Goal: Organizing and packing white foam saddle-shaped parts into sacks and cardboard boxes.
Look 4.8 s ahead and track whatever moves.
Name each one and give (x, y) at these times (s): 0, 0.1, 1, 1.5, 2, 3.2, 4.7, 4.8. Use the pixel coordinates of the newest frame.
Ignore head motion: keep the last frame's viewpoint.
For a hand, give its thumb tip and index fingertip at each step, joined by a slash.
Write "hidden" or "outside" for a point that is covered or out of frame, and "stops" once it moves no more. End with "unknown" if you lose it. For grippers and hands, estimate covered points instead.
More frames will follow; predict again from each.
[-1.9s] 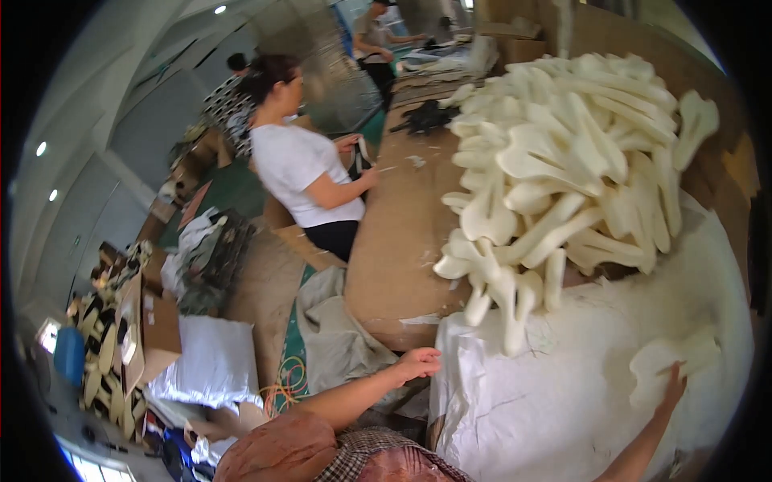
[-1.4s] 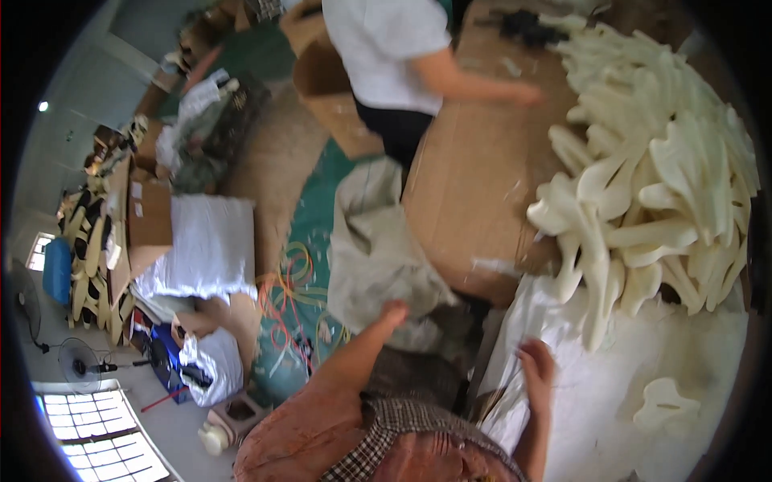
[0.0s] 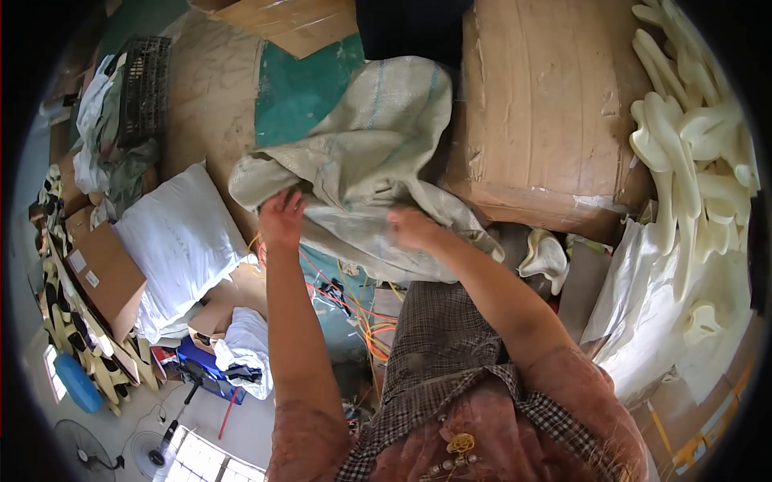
grey-green woven sack: (362, 169) (374, 170) (384, 167) (358, 159) (382, 163) (355, 157) (542, 364) (542, 364)
long stack of white foam saddles: hidden hidden (415, 186) (386, 172) (398, 173) (378, 176) (690, 441) (693, 430)
left hand: (282, 192)/(293, 190) (330, 212)/(334, 211) (412, 141)/(415, 119) (392, 114)/(387, 87) (402, 107)/(396, 86) (383, 132)/(385, 107) outside (618, 472)/outside
right hand: (393, 217)/(390, 213) (421, 219)/(420, 208) (440, 247)/(446, 235) (422, 247)/(427, 237) (426, 227)/(427, 230) (417, 222)/(416, 227) (663, 360)/(686, 326) (664, 374)/(682, 350)

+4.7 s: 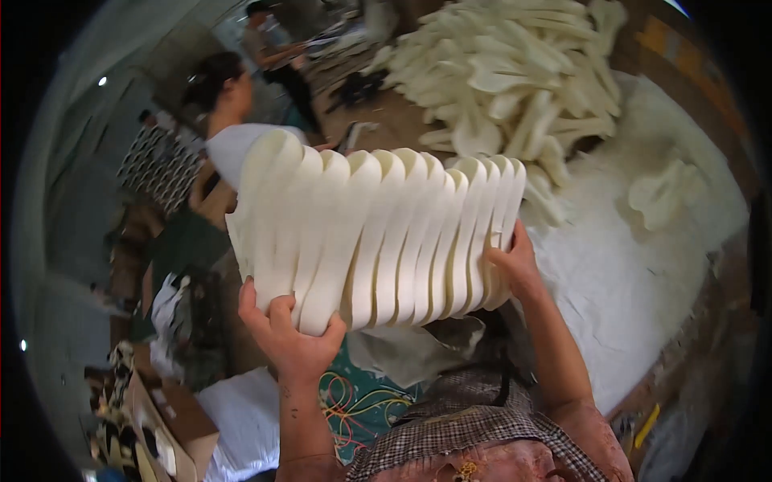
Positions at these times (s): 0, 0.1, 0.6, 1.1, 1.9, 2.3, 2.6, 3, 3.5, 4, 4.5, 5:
long stack of white foam saddles: (380, 235) (450, 225) (656, 214) (672, 227) (668, 239) (683, 255) (678, 264) (683, 241) (675, 254) stops
metal spray gun with yellow hose: hidden hidden hidden hidden hidden hidden (648, 399) (648, 399) (648, 399) (648, 399) (632, 408) (639, 410)
white foam saddle: hidden hidden hidden hidden hidden (633, 276) (631, 305) (625, 285) (604, 207) (610, 195) stops
left hand: (320, 319)/(287, 309) (381, 300)/(348, 283) (647, 276)/(643, 251) (637, 264)/(621, 226) (619, 261)/(609, 237) (631, 285)/(642, 252) (631, 302)/(647, 271) (617, 283)/(634, 262) (619, 197)/(617, 184) (612, 230)/(616, 216) (581, 256)/(583, 244) (610, 269)/(615, 260)
right hand: (484, 254)/(490, 222) (544, 256)/(552, 228) (702, 250)/(708, 233) (692, 255)/(705, 253) (630, 276)/(647, 261) (637, 304)/(648, 292) (634, 316)/(640, 311) (662, 268)/(680, 266) (657, 266)/(670, 272) (644, 273)/(657, 271) (593, 429)/(616, 411) (606, 430)/(631, 411)

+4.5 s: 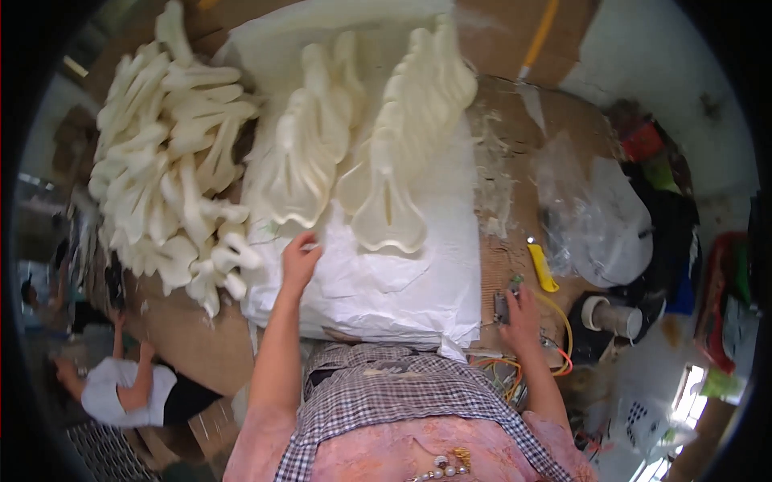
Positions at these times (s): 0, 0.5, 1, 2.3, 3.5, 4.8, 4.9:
metal spray gun with yellow hose: (507, 301) (497, 331) (273, 384) (244, 378) (224, 347) (243, 281) (243, 279)
white foam saddle: (387, 205) (372, 206) (313, 197) hidden hidden hidden hidden
white foam saddle: (293, 178) (293, 178) (293, 178) (236, 162) hidden hidden hidden
white foam saddle: hidden hidden hidden (287, 179) (288, 168) (65, 141) hidden
left hand: (320, 247)/(314, 233) (350, 230)/(349, 214) (295, 219)/(296, 203) (228, 183)/(232, 172) (299, 193)/(299, 181) (279, 128)/(281, 119) (310, 141)/(309, 131)
right hand: (504, 324)/(506, 294) (505, 335)/(509, 303) (355, 382)/(375, 330) (302, 394)/(346, 344) (277, 378)/(316, 331) (292, 324)/(337, 275) (294, 326)/(333, 278)

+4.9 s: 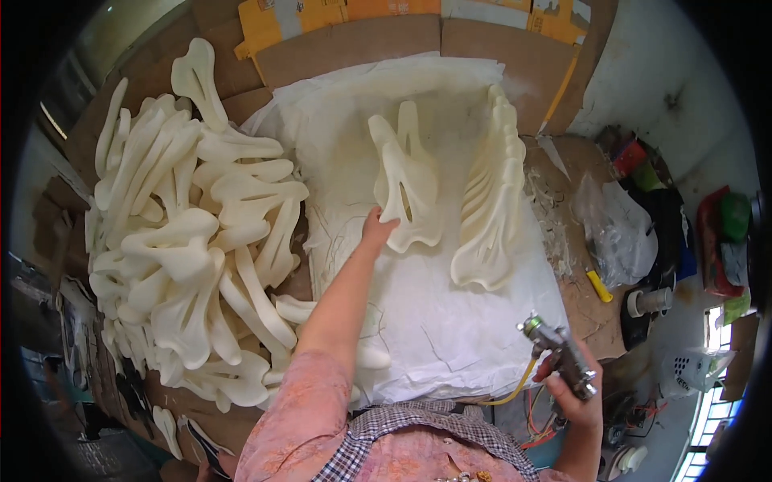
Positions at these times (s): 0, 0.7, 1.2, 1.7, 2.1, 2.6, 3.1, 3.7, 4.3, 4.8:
small stack of white foam saddles: (408, 169) (408, 169) (422, 168) (383, 188) (367, 188) (362, 180) (400, 157) (167, 72) hidden hidden
long stack of white foam saddles: (491, 193) (491, 193) (491, 193) (491, 193) (491, 193) (491, 193) (491, 193) (491, 193) (491, 193) (517, 190)
metal spray gun with yellow hose: (561, 355) (549, 306) (548, 299) (555, 266) (552, 279) (570, 255) (563, 248) (514, 277) (609, 389) (630, 406)
white foam saddle: (407, 199) (363, 178) hidden hidden hidden hidden hidden hidden hidden hidden
white foam saddle: (482, 255) (482, 255) (482, 255) (482, 255) (482, 255) (482, 255) (482, 255) (482, 255) (482, 255) (498, 248)
left hand: (393, 218)/(383, 207) (359, 193)/(362, 186) (407, 204)/(403, 194) (364, 214)/(357, 208) (347, 206)/(349, 197) (355, 207)/(354, 192) (387, 182)/(390, 169) (183, 117)/(185, 110) (431, 231)/(425, 217) (465, 252)/(463, 234)
right hand: (550, 382)/(563, 334) (537, 327)/(547, 286) (538, 322)/(547, 282) (540, 295)/(553, 248) (542, 302)/(551, 263) (559, 274)/(569, 241) (553, 263)/(561, 236) (512, 287)/(509, 278) (597, 406)/(607, 370) (617, 426)/(630, 388)

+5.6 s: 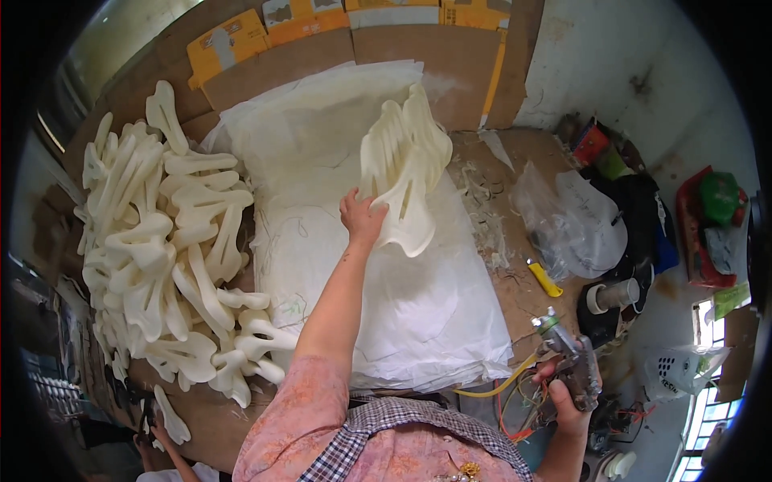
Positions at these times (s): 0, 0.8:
metal spray gun with yellow hose: (572, 359) (512, 342)
white foam saddle: (404, 211) (129, 130)
left hand: (383, 209)/(371, 201) (235, 184)/(248, 173)
right hand: (552, 387)/(568, 341) (503, 368)/(511, 326)

